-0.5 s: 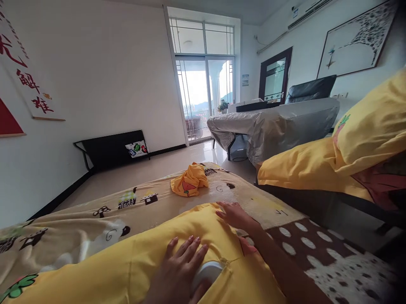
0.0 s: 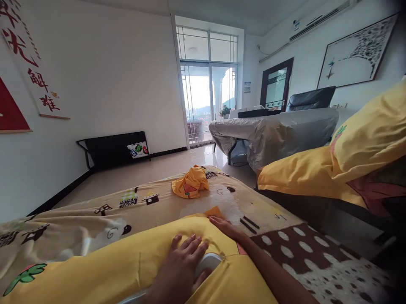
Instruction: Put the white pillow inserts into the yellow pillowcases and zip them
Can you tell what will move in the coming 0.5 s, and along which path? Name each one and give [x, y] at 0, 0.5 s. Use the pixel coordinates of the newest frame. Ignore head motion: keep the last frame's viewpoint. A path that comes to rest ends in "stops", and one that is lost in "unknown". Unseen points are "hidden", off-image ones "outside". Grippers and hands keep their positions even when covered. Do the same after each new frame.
yellow pillowcase with white pillow insert: [162, 269] [156, 283]

